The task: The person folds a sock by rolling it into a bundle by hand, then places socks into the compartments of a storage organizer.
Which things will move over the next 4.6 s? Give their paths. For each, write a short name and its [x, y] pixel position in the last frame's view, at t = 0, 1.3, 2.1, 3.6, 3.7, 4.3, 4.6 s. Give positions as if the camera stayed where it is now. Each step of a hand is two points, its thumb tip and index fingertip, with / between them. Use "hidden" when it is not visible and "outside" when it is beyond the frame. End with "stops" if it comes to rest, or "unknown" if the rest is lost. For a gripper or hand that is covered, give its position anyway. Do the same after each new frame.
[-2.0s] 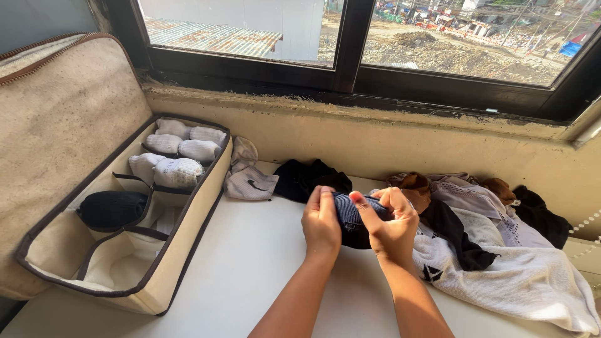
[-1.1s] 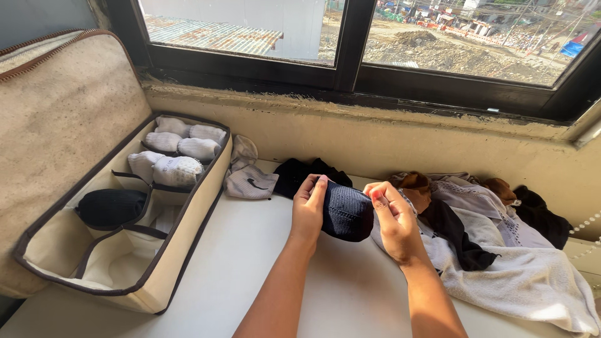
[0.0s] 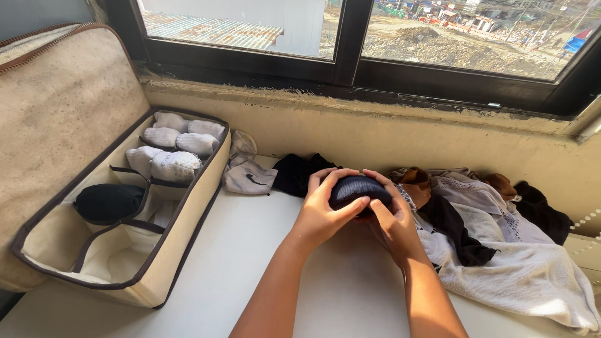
navy sock bundle: [360, 195] [354, 183] [336, 204] [352, 186] [354, 186] [357, 189] [355, 193]
left hand: [363, 202]/[353, 175] [347, 178]/[346, 174] [292, 177]/[332, 177] [335, 199]/[348, 169] [338, 202]/[347, 171] [344, 216]/[348, 166] [357, 193]/[345, 171]
right hand: [370, 199]/[365, 174] [384, 210]/[363, 189] [318, 223]/[354, 187] [371, 197]/[359, 169] [364, 204]/[367, 170] [387, 201]/[368, 168] [383, 186]/[382, 161]

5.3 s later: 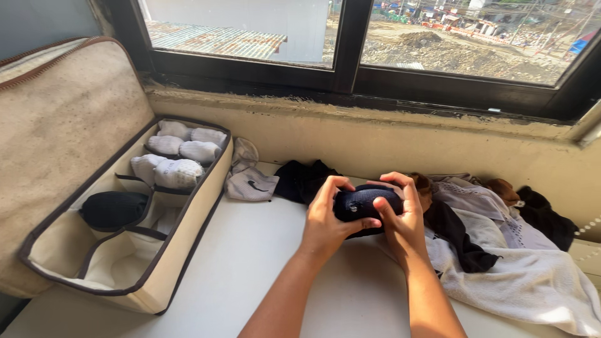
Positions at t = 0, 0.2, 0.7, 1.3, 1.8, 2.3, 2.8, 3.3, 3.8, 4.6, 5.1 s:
navy sock bundle: [366, 208] [364, 210] [364, 204] [369, 200] [355, 195] [367, 190] [363, 205] [352, 214] [339, 215] [246, 181] [137, 200]
left hand: [379, 224]/[348, 194] [373, 221]/[353, 194] [373, 223]/[349, 195] [361, 209]/[351, 179] [332, 205]/[344, 186] [349, 208]/[350, 186] [371, 210]/[351, 197] [326, 181]/[338, 197] [301, 177]/[312, 198] [119, 207]/[119, 169] [122, 208]/[126, 177]
right hand: [378, 196]/[381, 183] [366, 208]/[373, 193] [361, 201]/[375, 192] [384, 202]/[376, 179] [373, 204]/[355, 185] [388, 209]/[372, 195] [380, 197]/[383, 176] [335, 215]/[353, 199] [323, 215]/[340, 211] [260, 184]/[273, 157] [134, 199]/[146, 163]

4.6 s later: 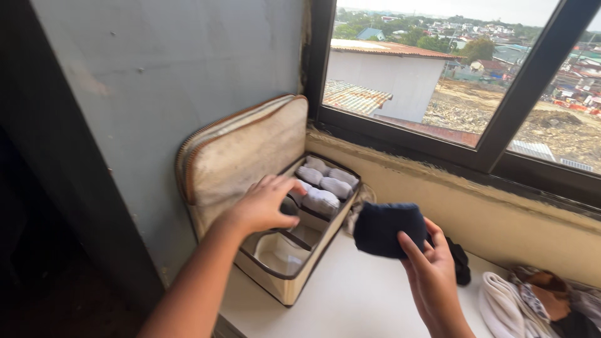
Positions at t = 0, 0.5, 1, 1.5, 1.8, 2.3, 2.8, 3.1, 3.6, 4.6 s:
navy sock bundle: [389, 230] [309, 218] [320, 182] [296, 171] [296, 177] [290, 179] [302, 185] [307, 183] [300, 188] [298, 195]
black rolled sock: [289, 207] [279, 212] [272, 213] [267, 213] [253, 202] stops
left hand: [295, 219]/[302, 192] [281, 218]/[286, 196] [284, 189]/[289, 182] [275, 195]/[275, 196] [270, 234]/[275, 199] [280, 227]/[268, 177] [273, 193]/[275, 185] [278, 195]/[281, 187] [273, 180]/[279, 171] [281, 195]/[289, 187]
right hand: [406, 237]/[415, 217] [310, 217]/[321, 193] [320, 183]/[339, 166] [297, 174]/[314, 155] [304, 171]/[315, 160] [295, 179]/[308, 161] [303, 190]/[318, 174] [310, 191]/[329, 173] [302, 203]/[320, 184] [305, 196]/[303, 175]

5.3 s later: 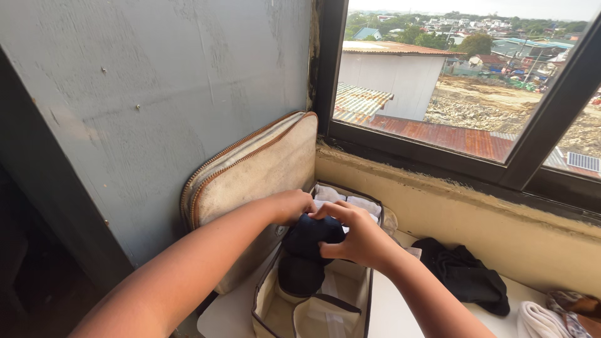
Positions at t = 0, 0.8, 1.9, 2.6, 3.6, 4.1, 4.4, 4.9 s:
navy sock bundle: [314, 237] [302, 239] [340, 190] [367, 197] [335, 212] [368, 210] [436, 282] [480, 331]
white rolled sock: hidden hidden [319, 235] [312, 229] [315, 258] [309, 259] [308, 258] [311, 251]
left hand: [307, 226]/[307, 222] [299, 222]/[301, 222] [314, 250]/[319, 219] [311, 235]/[313, 205] [316, 279]/[309, 255] [297, 280]/[310, 247] [293, 274]/[317, 246] [299, 254]/[324, 241]
right hand: [321, 247]/[314, 218] [308, 260]/[299, 229] [347, 188]/[357, 171] [387, 195]/[369, 191] [350, 208]/[350, 196] [377, 205]/[384, 192] [447, 258]/[442, 260] [370, 323]/[365, 282]

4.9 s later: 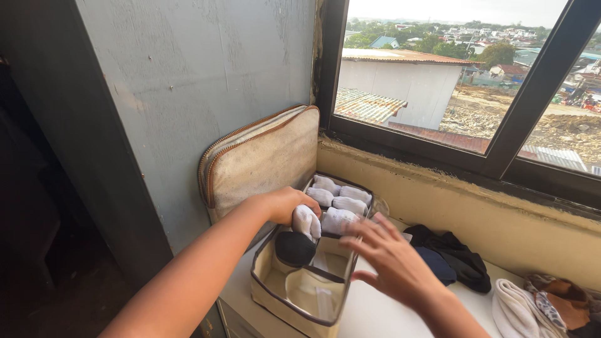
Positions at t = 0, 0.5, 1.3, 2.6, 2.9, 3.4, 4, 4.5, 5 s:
black rolled sock: [294, 248] [294, 248] [294, 248] [275, 218] [273, 218] [281, 225] [288, 227] [284, 229] [284, 229]
white rolled sock: [349, 206] [349, 206] [349, 206] [349, 206] [349, 206] [349, 206] [349, 206] [377, 236] [369, 230]
left hand: [296, 225]/[318, 215] [309, 217]/[325, 204] [308, 238]/[313, 208] [291, 248]/[278, 209] [290, 242]/[277, 207] [296, 250]/[280, 209] [302, 250]/[282, 210] [339, 234]/[345, 220] [359, 251]/[346, 249]
right hand: [351, 276]/[348, 242] [308, 288]/[314, 268] [325, 228]/[325, 228] [297, 214]/[325, 227] [299, 217]/[325, 227] [299, 209]/[327, 228] [309, 218]/[319, 222] [370, 221]/[365, 217] [367, 247]/[362, 219]

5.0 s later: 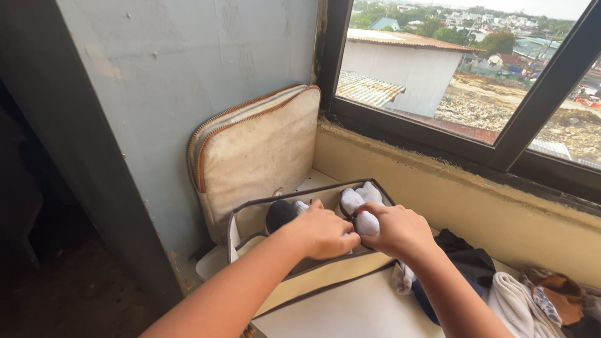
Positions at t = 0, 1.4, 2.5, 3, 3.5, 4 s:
navy sock bundle: [424, 300] [424, 300] [424, 300] [451, 301] [466, 256] [405, 186]
white rolled sock: [368, 224] [356, 231] [359, 237] [360, 243] stops
left hand: [357, 246]/[343, 243] [349, 258]/[348, 225] [357, 254]/[359, 234] [362, 212]/[374, 211] [368, 234]/[364, 237] [368, 234]/[392, 210]
right hand: [365, 242]/[362, 212] [353, 248]/[342, 213] [374, 253]/[364, 236] [434, 291]/[445, 255] [451, 262]/[454, 239] [425, 191]/[420, 187]

